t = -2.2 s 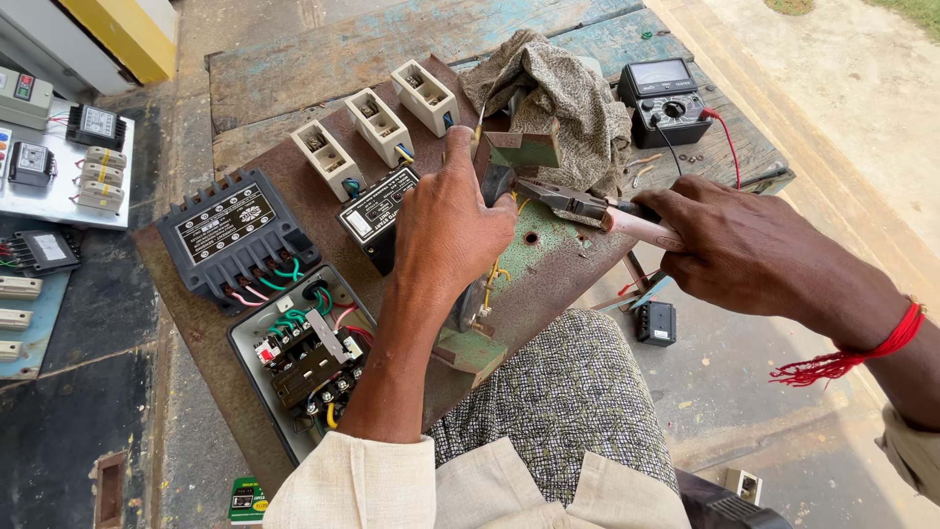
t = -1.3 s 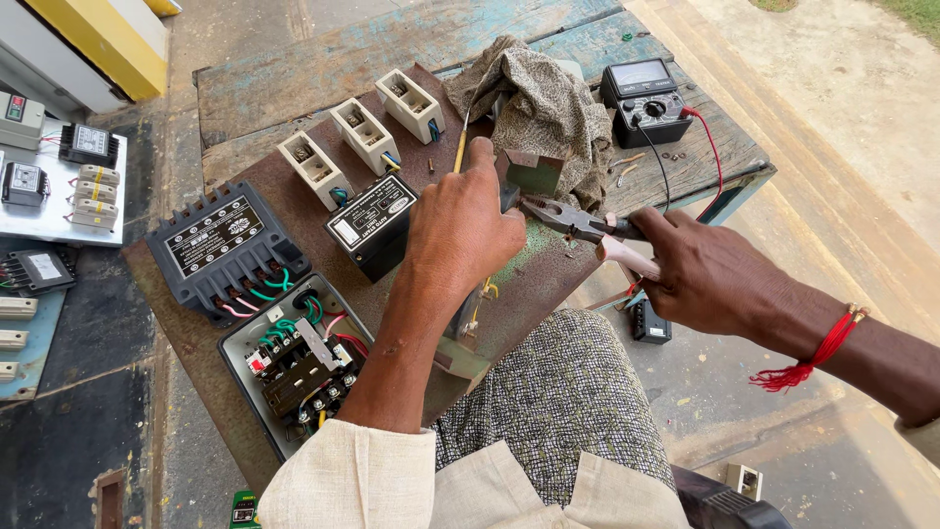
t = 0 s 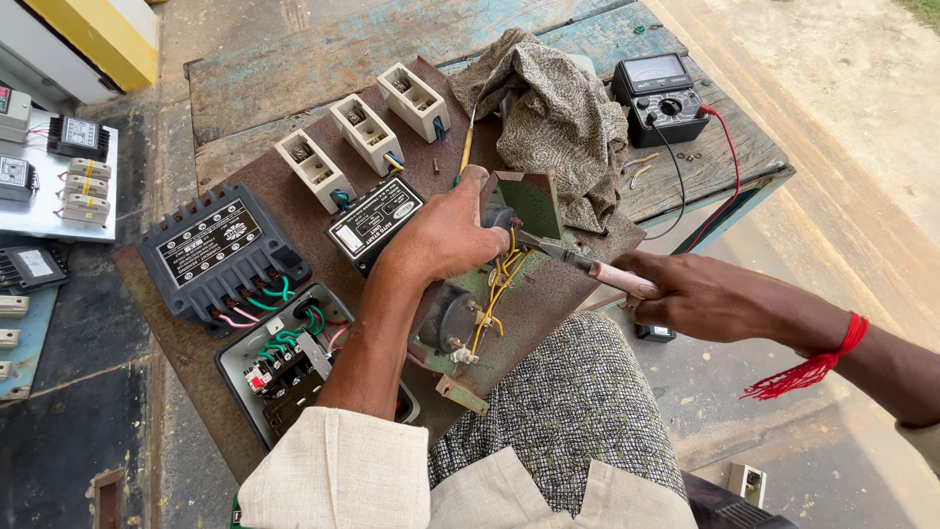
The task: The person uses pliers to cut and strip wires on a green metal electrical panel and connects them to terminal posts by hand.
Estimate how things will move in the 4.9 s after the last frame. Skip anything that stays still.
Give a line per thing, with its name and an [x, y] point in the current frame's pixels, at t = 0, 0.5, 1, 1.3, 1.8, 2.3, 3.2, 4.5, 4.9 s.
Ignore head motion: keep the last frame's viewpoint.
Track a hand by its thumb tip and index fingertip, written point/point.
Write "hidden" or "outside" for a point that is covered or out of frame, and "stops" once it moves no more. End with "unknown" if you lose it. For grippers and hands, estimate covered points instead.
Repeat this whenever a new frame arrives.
pink-handled pliers: [590, 267] [595, 267] [598, 253] [600, 247] [603, 266] [606, 269] [611, 275] [606, 258] [600, 271]
left hand: [498, 244]/[468, 166] [506, 246]/[479, 172] [527, 234]/[479, 164] [522, 212]/[481, 170] [512, 237]/[492, 178] [519, 245]/[488, 166] [522, 246]/[492, 169] [511, 248]/[493, 172] [506, 254]/[488, 174]
right hand: [641, 312]/[624, 278] [629, 311]/[629, 316] [659, 294]/[646, 260] [647, 285]/[641, 235] [639, 314]/[634, 274] [653, 308]/[669, 317] [650, 330]/[642, 335] [643, 301]/[630, 260] [641, 321]/[654, 325]

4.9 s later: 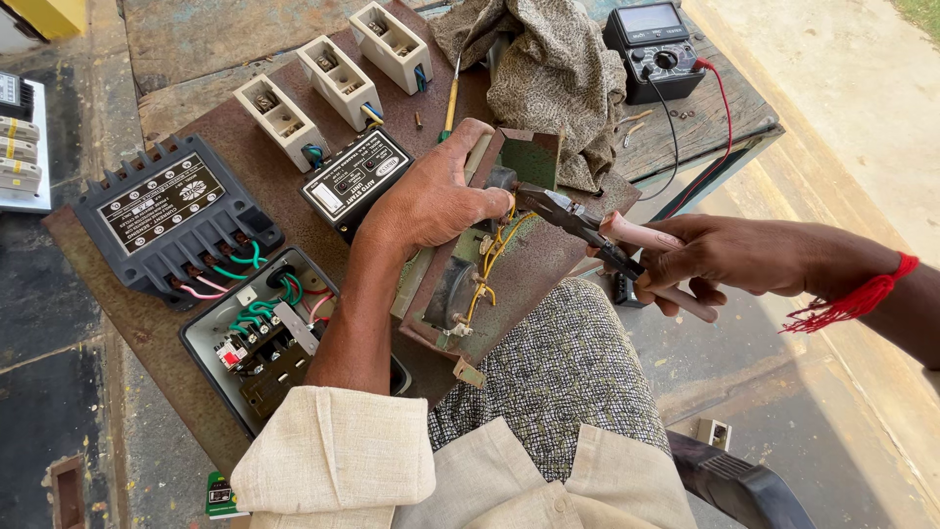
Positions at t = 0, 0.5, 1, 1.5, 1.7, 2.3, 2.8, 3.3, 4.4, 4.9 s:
pink-handled pliers: [599, 235] [607, 258] [604, 255] [601, 263] [597, 266] [597, 262] [594, 268] [602, 268] [607, 254] [605, 265]
green metal meter panel with yellow wires: [476, 245] [482, 244] [488, 241] stops
left hand: [506, 214]/[485, 128] [517, 200]/[491, 132] [527, 194]/[491, 119] [528, 198]/[501, 124] [529, 194]/[503, 122] [533, 193]/[511, 130] [530, 192]/[509, 127] [533, 199]/[512, 128] stops
right hand: [641, 286]/[651, 290] [651, 298]/[622, 255] [660, 305]/[648, 316] [662, 290]/[637, 317] [635, 303]/[608, 323] [619, 299]/[615, 253] [635, 312]/[621, 263] [664, 306]/[633, 306] [658, 302]/[650, 245] [656, 308]/[638, 310]

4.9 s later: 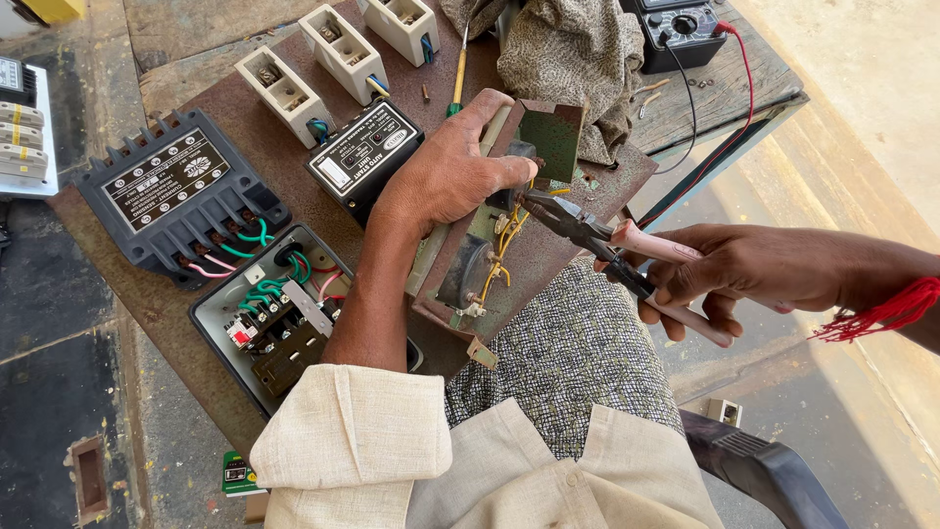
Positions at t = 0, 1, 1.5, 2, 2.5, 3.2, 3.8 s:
pink-handled pliers: [607, 245] [608, 240] [605, 242] [607, 246] [606, 251] [603, 257] [609, 209]
right hand: [659, 289]/[640, 291] [671, 285]/[636, 253] [643, 298]/[652, 297] [638, 294]/[637, 247] [660, 300]/[658, 307] [658, 302]/[625, 258] [683, 242]/[671, 180]

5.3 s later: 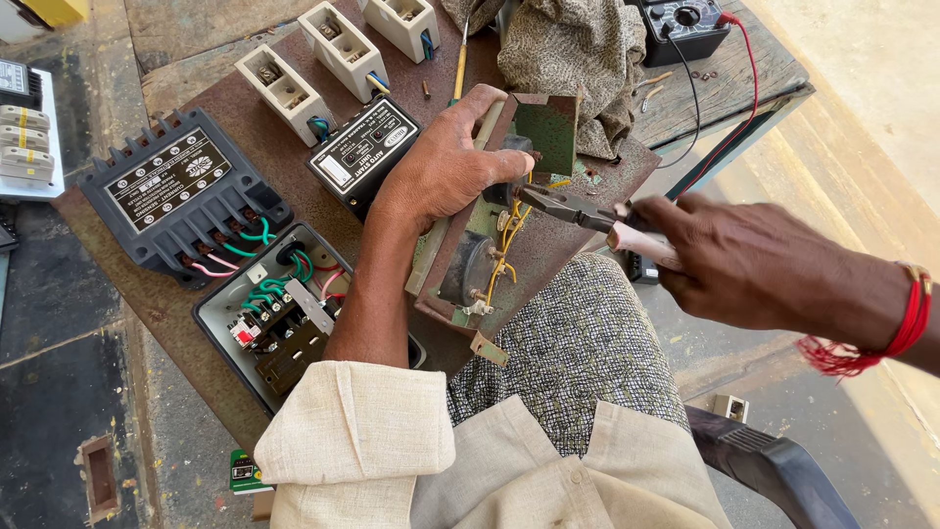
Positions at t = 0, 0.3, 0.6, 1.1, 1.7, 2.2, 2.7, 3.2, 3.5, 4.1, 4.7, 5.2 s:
pink-handled pliers: [605, 226] [614, 237] [606, 238] [615, 236] [613, 207] [606, 239] [612, 241] [610, 234] [615, 231] [609, 245] stops
right hand: [675, 275]/[655, 220] [652, 282]/[633, 236] [660, 282]/[667, 287] [647, 276]/[632, 227] [672, 245]/[664, 189] [663, 278]/[661, 293] [667, 273]/[626, 278] [645, 281]/[617, 222] [641, 283]/[637, 220] [667, 289]/[639, 282] [647, 302]/[633, 287] [663, 295]/[645, 257]

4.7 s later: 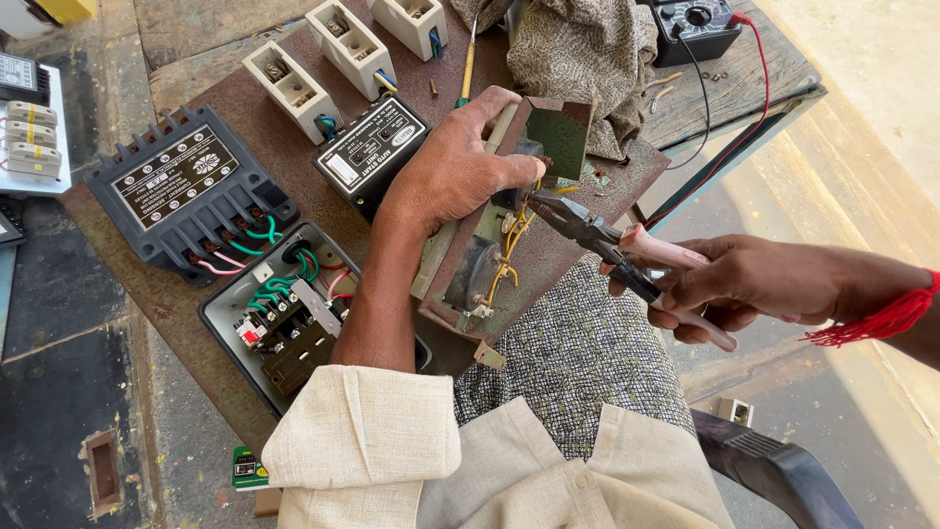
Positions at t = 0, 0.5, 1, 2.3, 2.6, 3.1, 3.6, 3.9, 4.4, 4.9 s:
pink-handled pliers: [617, 251] [622, 251] [621, 256] [614, 246] [611, 250] [618, 248] [615, 219] [615, 247] [613, 235] [618, 248]
right hand: [654, 308]/[639, 293] [669, 301]/[651, 262] [667, 296]/[643, 287] [671, 290]/[633, 274] [636, 303]/[593, 262] [657, 296]/[631, 256] [673, 255]/[659, 197] [651, 296]/[614, 243] [670, 281]/[638, 220] [662, 298]/[625, 255]

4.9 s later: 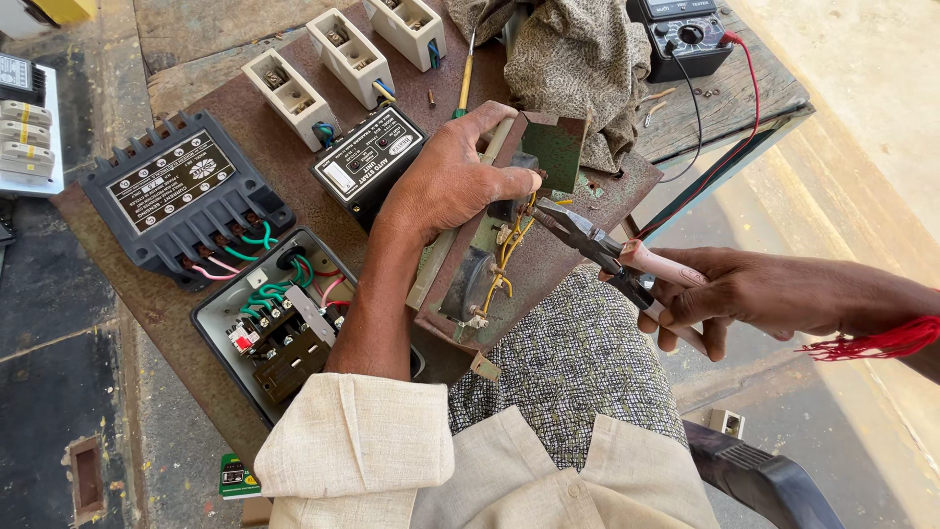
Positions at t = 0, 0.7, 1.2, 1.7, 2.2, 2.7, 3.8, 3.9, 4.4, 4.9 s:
pink-handled pliers: [615, 259] [615, 255] [604, 273] [612, 263] [620, 254] [616, 264] [635, 228] [631, 229] [625, 268] [619, 274]
green metal meter panel with yellow wires: [493, 235] [495, 236] [497, 234] [495, 235] [493, 236] [495, 233] [514, 205] [511, 204] [503, 217] [498, 218]
left hand: [534, 189]/[512, 115] [536, 191]/[516, 117] [537, 188]/[521, 117] [539, 186]/[521, 114] [542, 188]/[520, 109] [537, 193]/[521, 119] [575, 162]/[569, 72] [566, 165]/[571, 84] [562, 188]/[570, 87] [549, 190]/[563, 97]
right hand: [659, 309]/[622, 265] [645, 307]/[641, 254] [660, 331]/[609, 292] [656, 317]/[662, 320] [653, 301]/[633, 250] [662, 314]/[655, 327] [660, 282]/[682, 207] [645, 286]/[679, 216] [659, 317]/[625, 289] [672, 324]/[608, 299]

